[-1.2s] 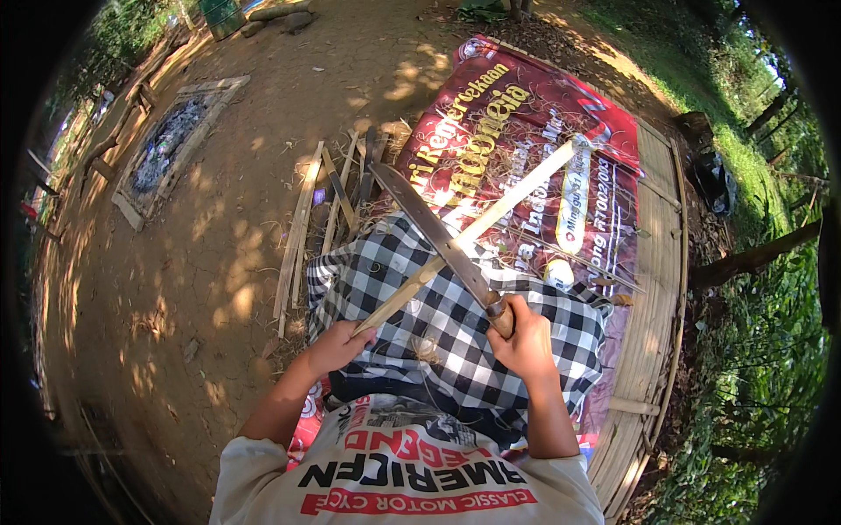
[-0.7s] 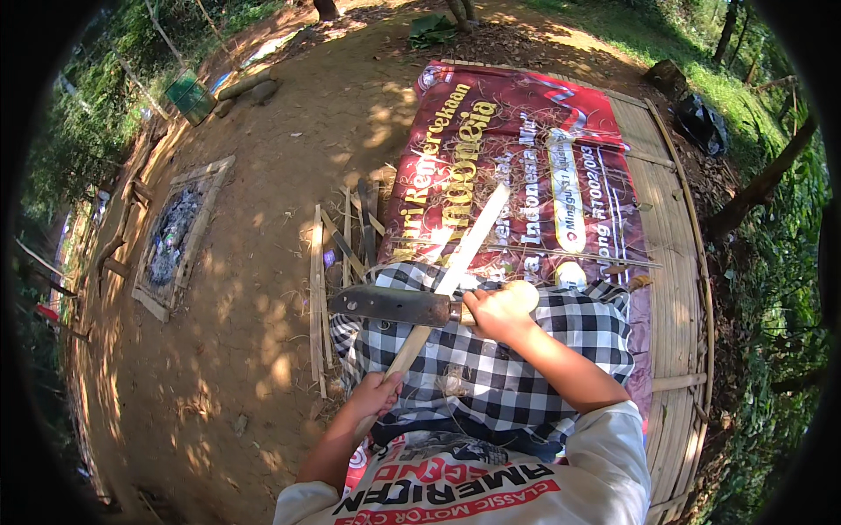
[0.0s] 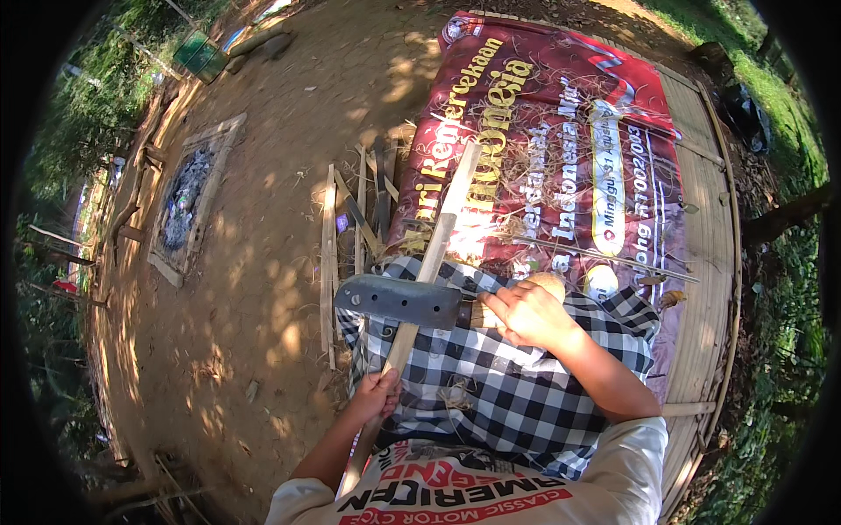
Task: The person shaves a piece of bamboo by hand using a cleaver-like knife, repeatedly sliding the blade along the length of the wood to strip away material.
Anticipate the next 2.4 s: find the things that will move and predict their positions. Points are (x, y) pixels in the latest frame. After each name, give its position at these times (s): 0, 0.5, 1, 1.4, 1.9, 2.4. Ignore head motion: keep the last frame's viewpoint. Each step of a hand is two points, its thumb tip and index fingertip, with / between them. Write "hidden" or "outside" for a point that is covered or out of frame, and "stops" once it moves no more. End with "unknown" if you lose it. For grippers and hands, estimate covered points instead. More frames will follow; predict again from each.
cleaver-like knife with wooden handle: (440, 306) (428, 301) (443, 304) (524, 200) (475, 207) (463, 280)
long pale bamboo strip: (418, 302) (425, 293) (453, 280) (437, 289) (456, 273) (459, 279)
right hand: (504, 320)/(494, 300) (493, 322)/(481, 290) (505, 300)/(509, 291) (572, 251)/(579, 240) (533, 274)/(537, 255) (526, 293)/(529, 275)

